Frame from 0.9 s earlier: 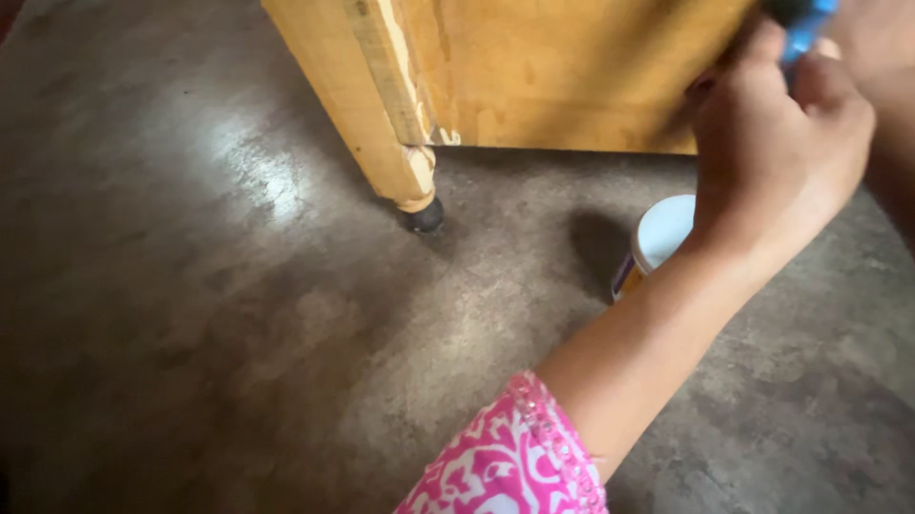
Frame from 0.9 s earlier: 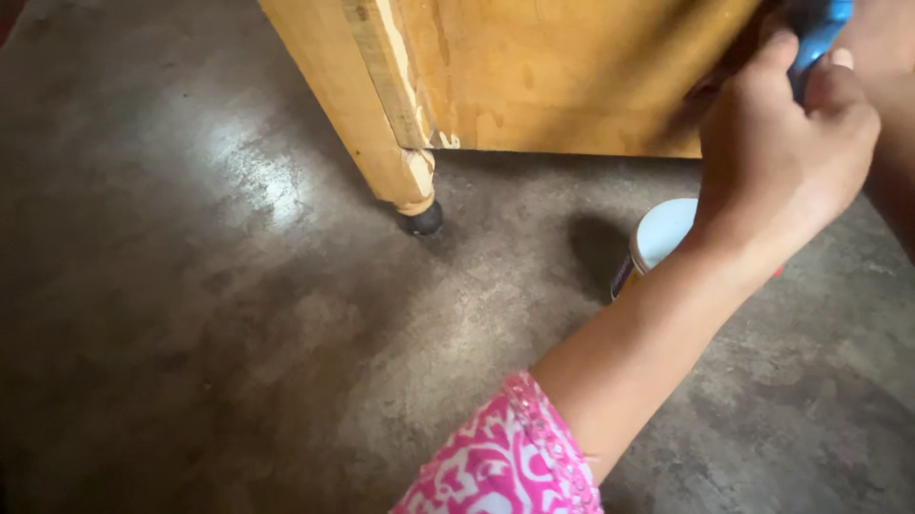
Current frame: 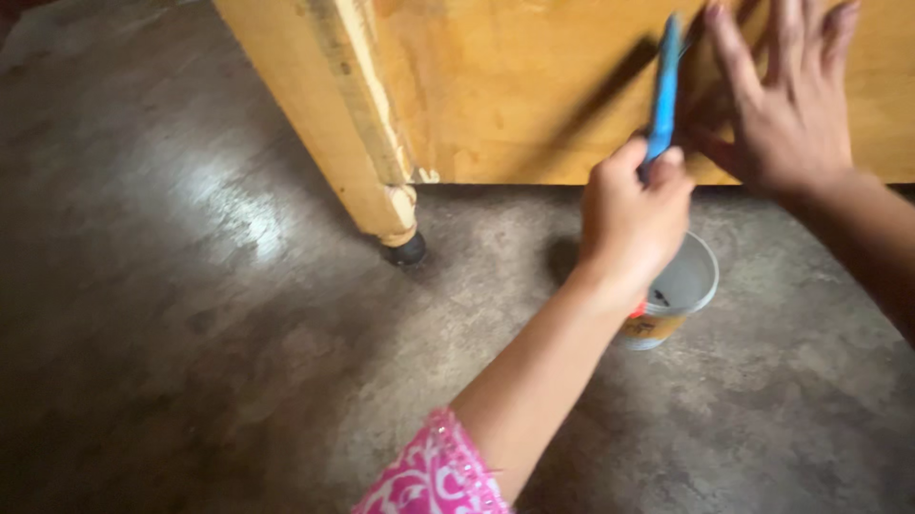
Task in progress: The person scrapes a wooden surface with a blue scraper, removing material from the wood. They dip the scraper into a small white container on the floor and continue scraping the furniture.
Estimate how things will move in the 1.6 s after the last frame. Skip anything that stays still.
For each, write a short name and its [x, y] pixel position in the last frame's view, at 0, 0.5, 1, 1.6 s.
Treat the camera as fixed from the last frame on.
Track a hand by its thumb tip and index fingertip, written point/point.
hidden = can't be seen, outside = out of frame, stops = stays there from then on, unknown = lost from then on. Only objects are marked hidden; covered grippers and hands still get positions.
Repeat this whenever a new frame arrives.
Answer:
blue scraper with orange handle tip: [658, 147] [650, 257] [632, 276] [606, 292]
small white container with yellow label: [668, 290] [668, 290] [675, 297] [600, 295]
left hand: [682, 153]/[676, 179] [637, 252]/[636, 247] [648, 285]/[649, 276] [581, 286]/[582, 284]
right hand: [702, 138]/[728, 26] [690, 263]/[700, 252] [691, 282]/[680, 258] [632, 265]/[616, 246]

